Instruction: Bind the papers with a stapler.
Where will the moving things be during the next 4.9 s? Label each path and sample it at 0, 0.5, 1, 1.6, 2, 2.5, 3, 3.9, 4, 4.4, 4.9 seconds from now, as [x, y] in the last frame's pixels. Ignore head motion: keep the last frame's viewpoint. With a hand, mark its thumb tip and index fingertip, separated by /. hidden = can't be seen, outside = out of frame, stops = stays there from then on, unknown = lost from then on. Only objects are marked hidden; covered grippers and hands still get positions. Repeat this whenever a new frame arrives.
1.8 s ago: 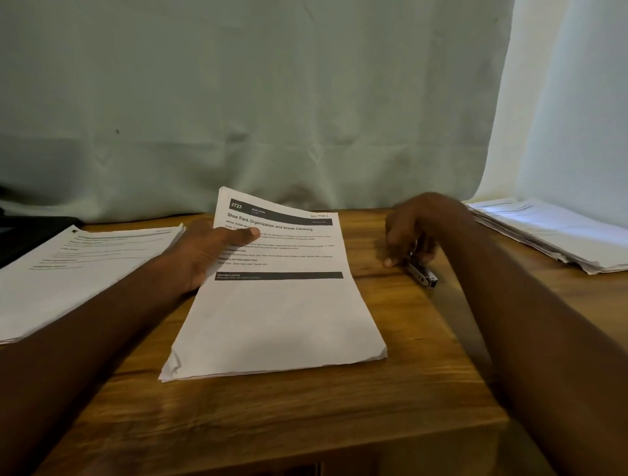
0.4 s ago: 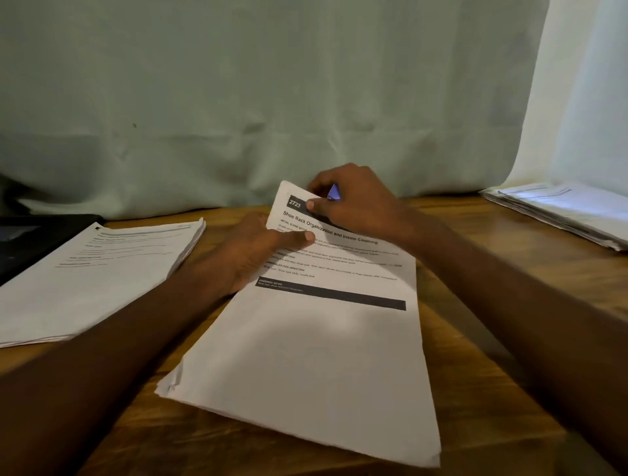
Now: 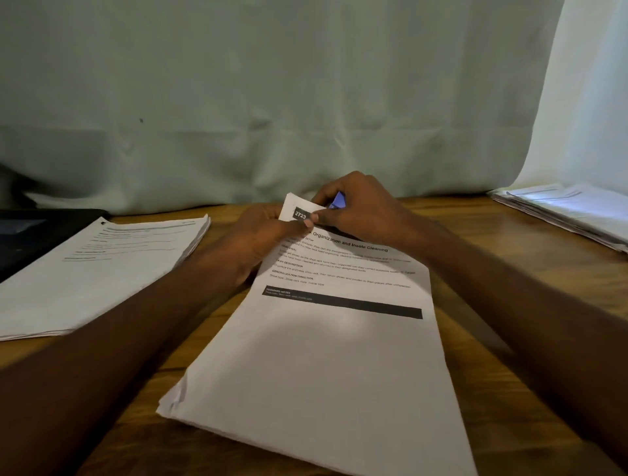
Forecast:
printed paper set with black bars: [332, 329] [337, 329] [337, 329] [323, 329] [326, 331] [317, 323] [318, 322] [318, 325] [316, 324] [316, 328] [310, 324]
small blue and metal stapler: [339, 201] [337, 206] [336, 207] [355, 197] [326, 206] [323, 213] stops
left hand: [311, 219]/[311, 220] [298, 212]/[296, 213] [299, 219]/[296, 219] [296, 226]/[290, 232] [300, 227]/[297, 229] [291, 210]/[295, 213] [289, 211]/[296, 208] [300, 213]/[299, 201] [300, 214]/[293, 201] [302, 224]/[294, 195] [301, 220]/[302, 221]
right hand: [312, 213]/[311, 209] [308, 219]/[306, 213] [306, 219]/[307, 209] [334, 186]/[342, 166] [311, 231]/[306, 196] [316, 236]/[311, 202] [311, 228]/[312, 195] [309, 223]/[305, 199] [310, 222]/[306, 199] [309, 227]/[304, 205] [307, 226]/[309, 202]

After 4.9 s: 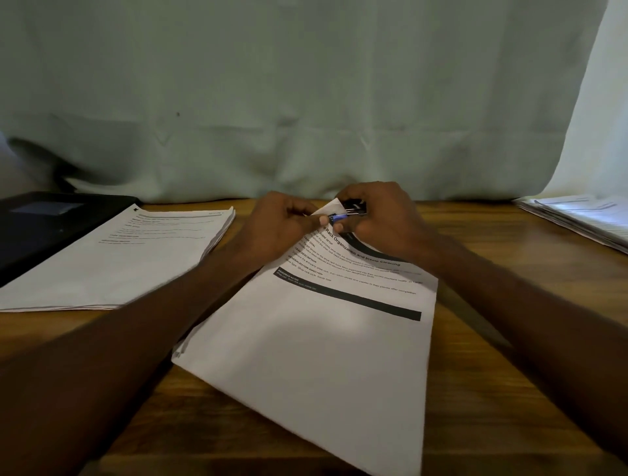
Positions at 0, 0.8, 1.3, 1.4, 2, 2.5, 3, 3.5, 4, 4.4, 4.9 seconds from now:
small blue and metal stapler: [348, 211] [380, 201] [348, 203] [339, 210] [349, 203] [353, 198] [340, 203] [347, 213] stops
left hand: [326, 216]/[326, 218] [314, 218]/[314, 224] [315, 218]/[317, 225] [315, 218]/[317, 223] [318, 209]/[320, 214] [322, 219]/[319, 225] [322, 220]/[318, 227] [322, 217]/[323, 217] [325, 217]/[323, 221] stops
right hand: [331, 223]/[334, 199] [368, 184]/[362, 195] [328, 214]/[335, 217] [325, 219]/[333, 221] [330, 217]/[335, 210] [334, 216]/[336, 202] [341, 195]/[339, 215] [334, 220]/[331, 200] [330, 217]/[323, 208] [325, 215]/[322, 207] [332, 212]/[327, 205]

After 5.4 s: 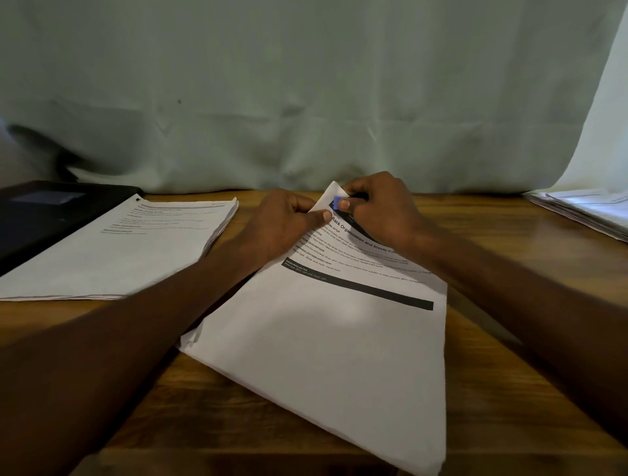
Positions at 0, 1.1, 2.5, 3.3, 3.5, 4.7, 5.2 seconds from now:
printed paper set with black bars: [341, 310] [338, 309] [342, 320] [329, 313] [327, 315] stops
small blue and metal stapler: [346, 202] [345, 204] [351, 204] [355, 211] [354, 213] [354, 206] [351, 210]
left hand: [329, 212]/[331, 215] [326, 213]/[327, 209] [335, 214]/[317, 212] [318, 215]/[324, 205] [322, 210]/[322, 204] [315, 210]/[309, 204] [314, 212]/[307, 206]
right hand: [335, 196]/[335, 196] [338, 207]/[330, 194] [333, 213]/[329, 200] [334, 230]/[331, 201] [335, 230]/[329, 206] [332, 220]/[334, 198] [333, 229]/[333, 202]

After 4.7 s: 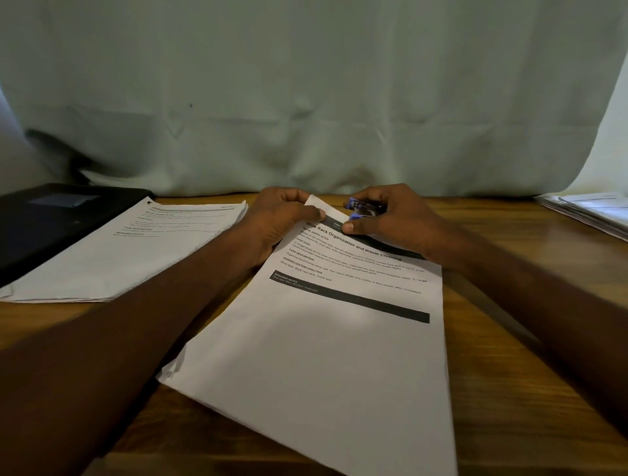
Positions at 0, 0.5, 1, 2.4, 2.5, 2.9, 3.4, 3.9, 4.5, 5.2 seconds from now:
printed paper set with black bars: [334, 322] [333, 321] [330, 320] [321, 319] [321, 318] [316, 318] [321, 313] [329, 263] [323, 211] [164, 225]
small blue and metal stapler: [364, 209] [361, 214] [360, 216] [359, 213] [360, 213] [357, 212] [364, 209] [433, 191] [409, 193] [250, 178]
left hand: [326, 213]/[319, 207] [324, 216]/[317, 209] [323, 219]/[319, 203] [325, 219]/[313, 222] [324, 220]/[313, 223] [322, 217]/[312, 221] [324, 225]/[318, 224] [296, 183]/[295, 182] [271, 190]/[272, 194] [84, 219]/[71, 207]
right hand: [342, 224]/[344, 201] [343, 232]/[343, 205] [342, 238]/[341, 210] [341, 236]/[340, 205] [340, 235]/[341, 204] [339, 236]/[339, 205] [344, 232]/[345, 203] [398, 171]/[404, 184] [363, 191]/[360, 187] [210, 203]/[227, 198]

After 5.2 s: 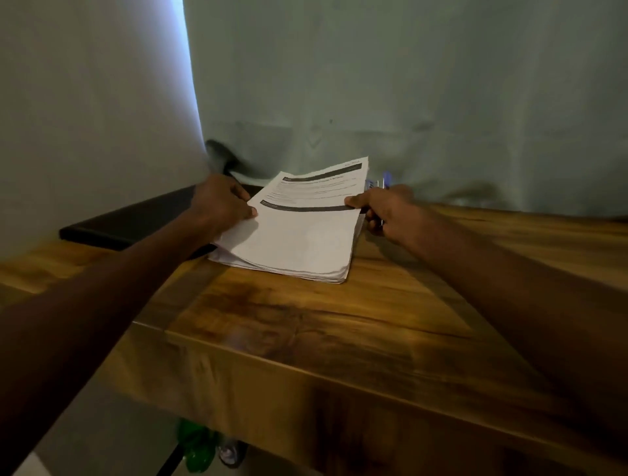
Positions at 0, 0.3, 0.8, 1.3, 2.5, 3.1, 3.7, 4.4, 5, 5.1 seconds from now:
printed paper set with black bars: [299, 221] [292, 234] stops
small blue and metal stapler: [379, 186] [355, 199] [412, 189] [550, 240] outside stops
left hand: [259, 210]/[250, 201] [250, 226]/[244, 219] [348, 205]/[347, 201] [472, 244]/[465, 229] outside/[600, 203] outside outside outside outside outside
right hand: [349, 206]/[360, 203] [331, 220]/[351, 211] [397, 179]/[394, 205] [533, 246]/[559, 233] outside outside outside outside outside outside

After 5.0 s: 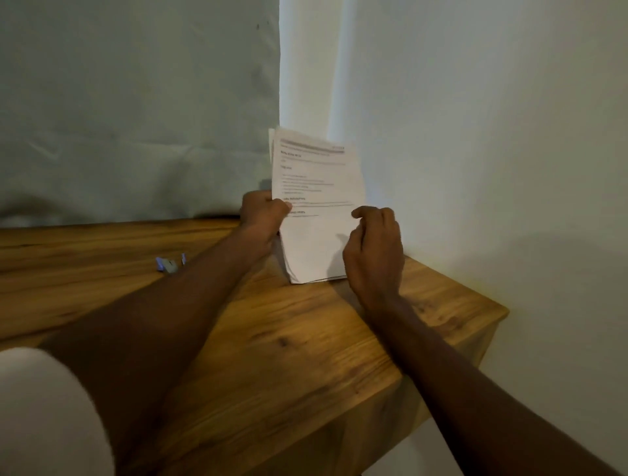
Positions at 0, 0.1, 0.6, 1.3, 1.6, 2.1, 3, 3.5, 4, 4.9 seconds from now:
printed paper set with grey header: [316, 206] [312, 190] [93, 180] outside outside [17, 155] outside [21, 147] outside outside
left hand: [287, 211]/[287, 202] [274, 197]/[273, 186] outside outside outside outside outside outside outside outside
right hand: [359, 226]/[353, 215] [366, 220]/[368, 204] [200, 163]/[203, 176] outside outside outside/[18, 188] outside outside/[24, 181] outside outside

